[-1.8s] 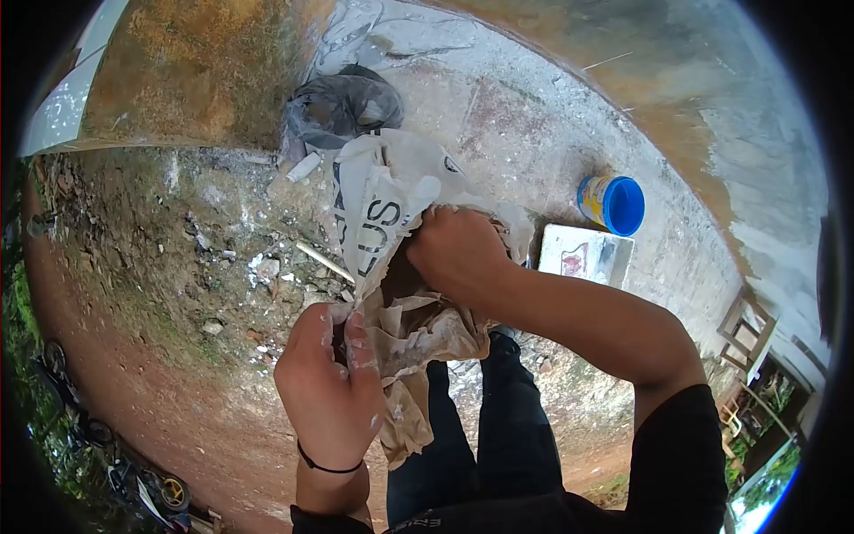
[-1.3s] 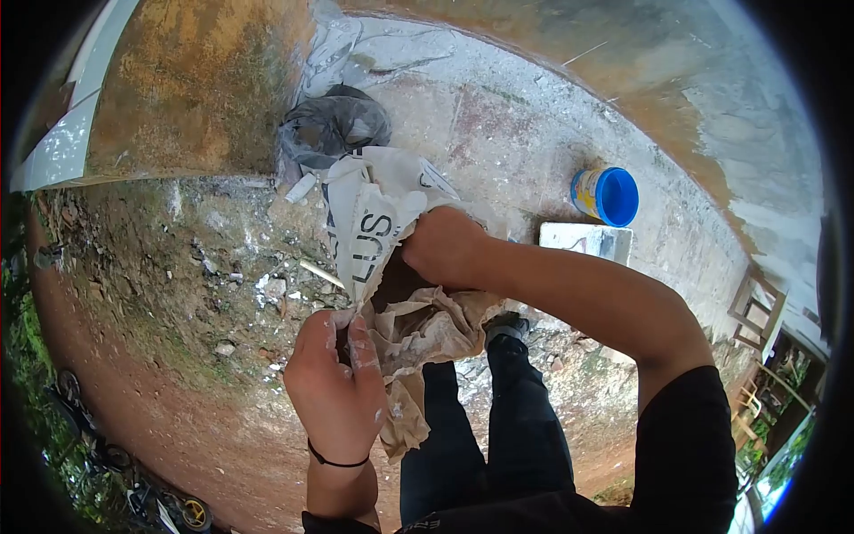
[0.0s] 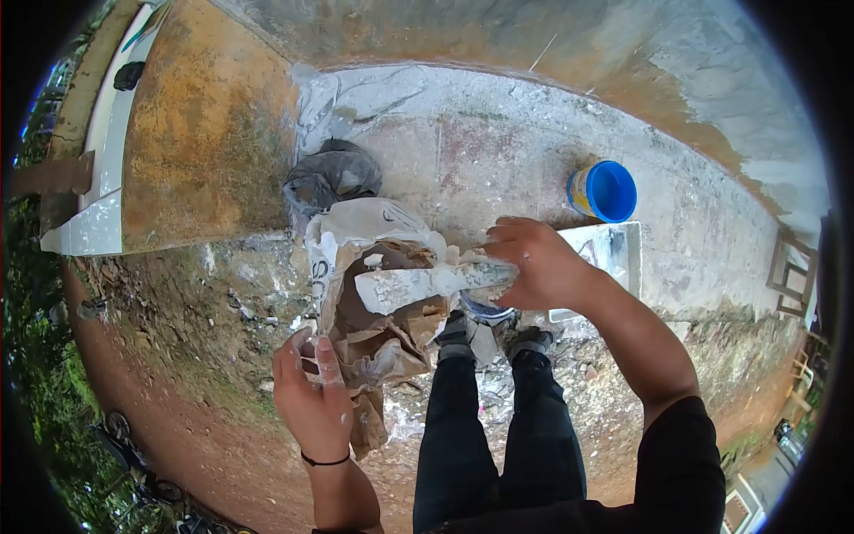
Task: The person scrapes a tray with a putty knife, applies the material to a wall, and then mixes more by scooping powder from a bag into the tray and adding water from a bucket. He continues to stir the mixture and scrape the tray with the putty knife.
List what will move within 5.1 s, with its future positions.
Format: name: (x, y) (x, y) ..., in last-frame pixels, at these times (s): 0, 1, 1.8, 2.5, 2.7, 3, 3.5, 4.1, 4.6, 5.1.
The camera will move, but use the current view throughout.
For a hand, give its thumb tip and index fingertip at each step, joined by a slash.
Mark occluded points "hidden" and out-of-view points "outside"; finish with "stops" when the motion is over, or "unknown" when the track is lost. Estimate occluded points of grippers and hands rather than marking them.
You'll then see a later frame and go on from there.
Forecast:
plaster-coated putty knife: (434, 283) (658, 306) (651, 285) (652, 274) (653, 274) (651, 278) (640, 300) (646, 303) (650, 319) (408, 295)
paper bag of plaster powder: (378, 294) (362, 265) stops
crumpled plaster-stained rag: (483, 288) hidden hidden hidden hidden hidden hidden hidden hidden (436, 320)
left hand: (318, 344)/(309, 337) (641, 347)/(637, 331) (652, 352)/(642, 342) (644, 348)/(633, 340) (643, 349)/(633, 341) (646, 349)/(637, 340) (647, 349)/(639, 342) (645, 352)/(636, 344) (593, 371)/(589, 360) (427, 468)/(427, 449)
right hand: (503, 291)/(485, 254) (658, 336)/(666, 324) (649, 305)/(655, 300) (650, 292)/(655, 288) (650, 292)/(655, 288) (649, 295)/(652, 292) (641, 316)/(643, 316) (647, 317)/(648, 320) (652, 337)/(653, 320) (461, 313)/(456, 296)

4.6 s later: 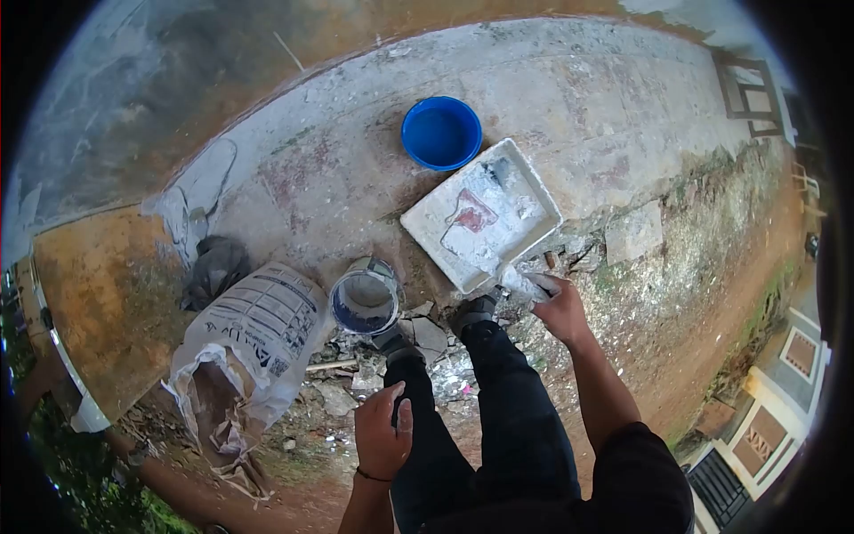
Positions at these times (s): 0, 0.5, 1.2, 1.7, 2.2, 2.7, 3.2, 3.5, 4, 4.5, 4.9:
plaster-coated putty knife: (516, 280) (200, 407) hidden hidden hidden hidden hidden hidden hidden hidden hidden
red plastic scraper: (471, 212) (471, 212) (471, 212) (473, 211) (482, 202) (526, 196) (515, 199) (527, 194) (513, 203) stops
crumpled plaster-stained rag: hidden (218, 418) (390, 325) hidden hidden hidden hidden hidden hidden hidden hidden
left hand: (407, 403)/(402, 389) (248, 516)/(233, 505) (316, 470)/(318, 456) (465, 316)/(461, 310) (490, 279)/(486, 277) (497, 276)/(491, 274) (502, 279)/(496, 276) (507, 271)/(502, 269) (452, 257)/(434, 253) (438, 246)/(431, 255) (443, 247)/(430, 258)
right hand: (526, 304)/(525, 278) (220, 412)/(212, 402) (389, 337)/(391, 316) (469, 234)/(475, 215) (489, 215)/(490, 203) (540, 206)/(536, 201) (526, 213)/(523, 205) (540, 206)/(536, 200) (528, 215)/(525, 208) (531, 215)/(525, 208) (537, 211)/(531, 204)

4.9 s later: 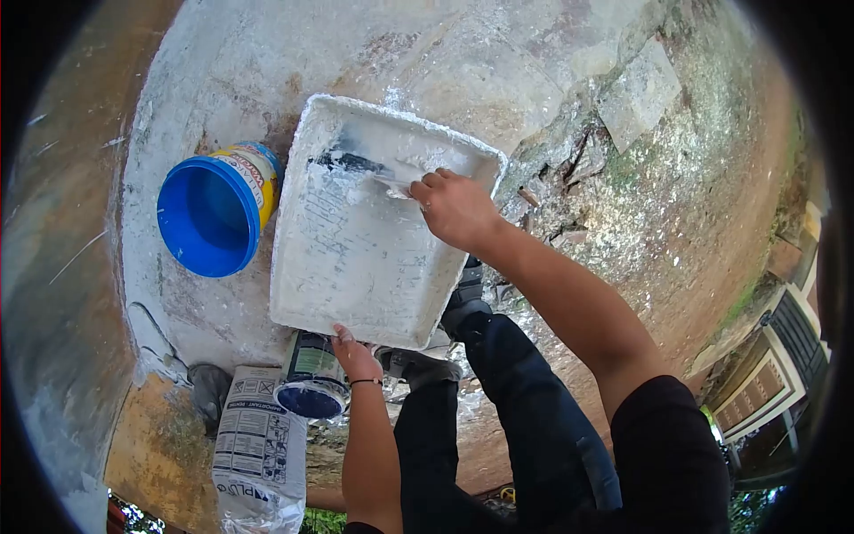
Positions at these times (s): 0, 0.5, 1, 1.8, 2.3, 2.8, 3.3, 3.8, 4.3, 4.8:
red plastic scraper: (398, 188) (398, 177) (418, 149) (418, 154) (398, 183) (399, 140) (417, 144) (395, 194) (411, 155) (402, 186)
left hand: (333, 326)/(338, 326) (337, 336)/(342, 338) (339, 338)/(345, 337) stops
right hand: (431, 203)/(417, 193) (417, 208)/(412, 196) (446, 172)/(437, 161) (443, 168)/(431, 157) (427, 206)/(416, 195) (420, 157)/(415, 153) (439, 161)/(429, 149) (428, 212)/(416, 201) (430, 181)/(423, 172) (431, 194)/(421, 187)

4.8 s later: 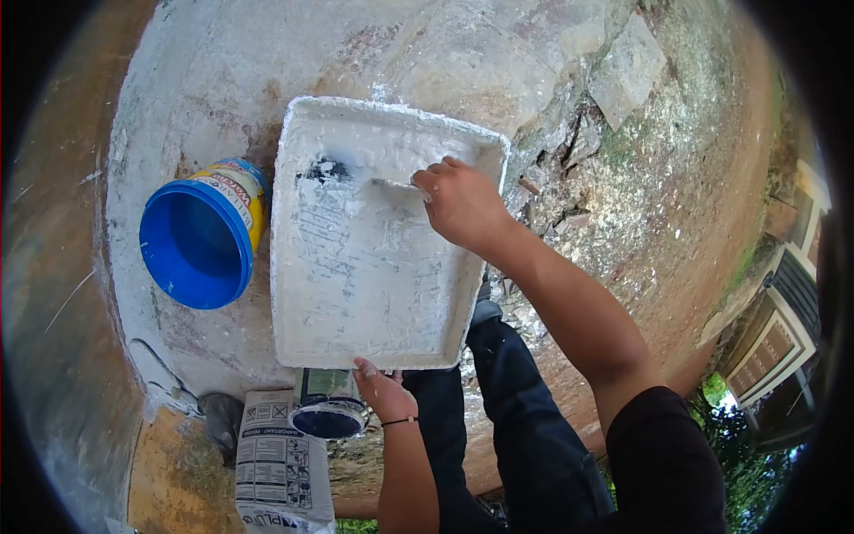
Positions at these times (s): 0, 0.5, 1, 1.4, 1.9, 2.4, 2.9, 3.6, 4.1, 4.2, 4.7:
red plastic scraper: (403, 188) (399, 159) (406, 210) (400, 240) (403, 184) (423, 143) (381, 195) (386, 211) (396, 167) (387, 149) (374, 180)
right hand: (435, 194)/(423, 187) (417, 187)/(414, 175) (414, 246)/(411, 234) (427, 256)/(419, 241) (429, 185)/(414, 166) (444, 165)/(433, 148) (410, 218)/(397, 207) (396, 247)/(394, 234) (423, 179)/(407, 166) (415, 173)/(402, 162) (400, 209)/(391, 197)

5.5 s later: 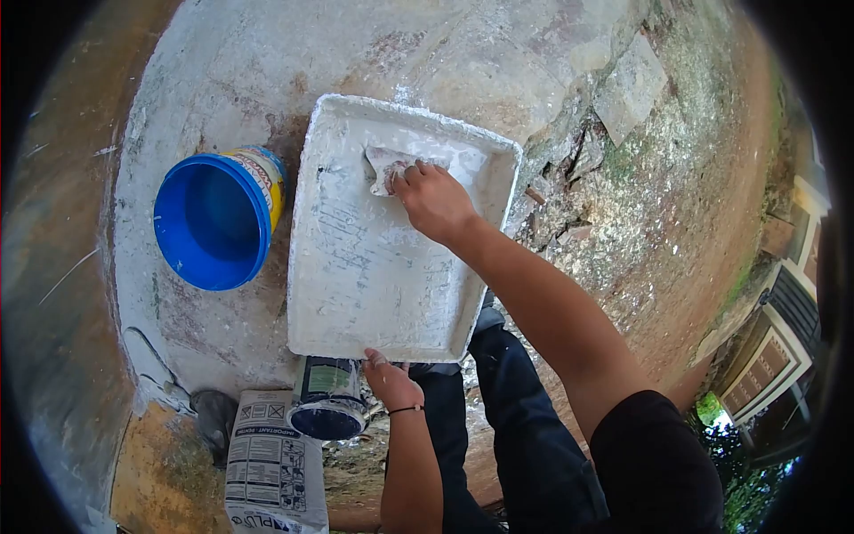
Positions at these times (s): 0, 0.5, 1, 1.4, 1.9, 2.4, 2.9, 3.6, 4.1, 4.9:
red plastic scraper: (394, 167) (422, 180) (433, 147) (403, 196) (386, 174) (428, 246) (421, 238) (421, 237) (421, 235) (412, 207)
right hand: (409, 196)/(402, 188) (458, 183)/(440, 163) (458, 162)/(449, 149) (420, 227)/(411, 216) (413, 197)/(403, 189) (444, 283)/(434, 267) (429, 277)/(420, 260) (421, 276)/(415, 260) (425, 275)/(417, 258) (454, 225)/(435, 204)

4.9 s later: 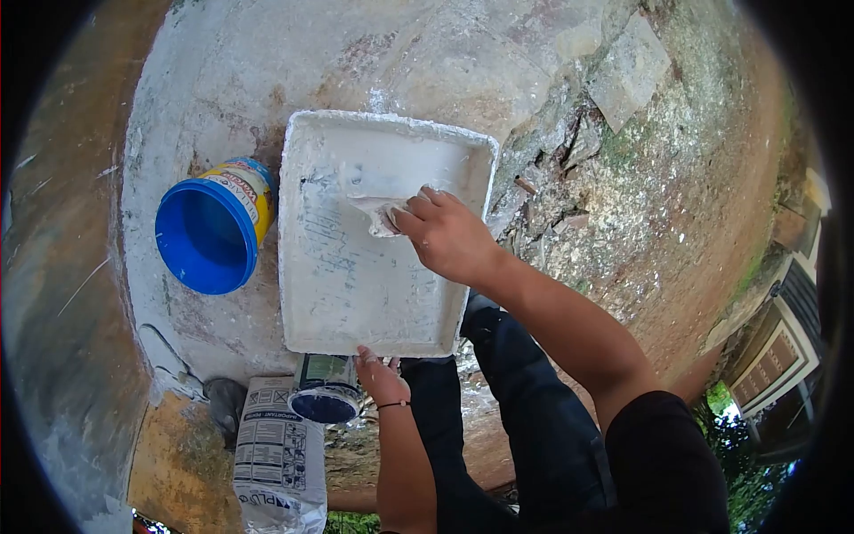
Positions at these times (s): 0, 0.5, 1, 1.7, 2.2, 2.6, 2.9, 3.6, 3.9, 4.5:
red plastic scraper: (382, 214) (409, 230) (371, 203) (382, 153) (392, 179) (385, 213) (397, 190) (405, 204) stops
crumpled plaster-stained rag: hidden hidden hidden hidden hidden hidden hidden (408, 276) (353, 428) outside
left hand: (360, 348)/(360, 346) (372, 345)/(372, 342) (374, 347)/(376, 342) (373, 343)/(377, 341) (372, 344)/(380, 338) (366, 332)/(378, 323) (360, 323)/(375, 314) (381, 369)/(384, 355) (359, 521)/(353, 506) outside
right hand: (418, 231)/(398, 213) (415, 268)/(408, 256) (392, 228)/(384, 214) (404, 177)/(395, 168) (396, 207)/(389, 198) (411, 235)/(400, 226) (413, 221)/(404, 208) (408, 279)/(404, 250) (358, 434)/(346, 422) outside

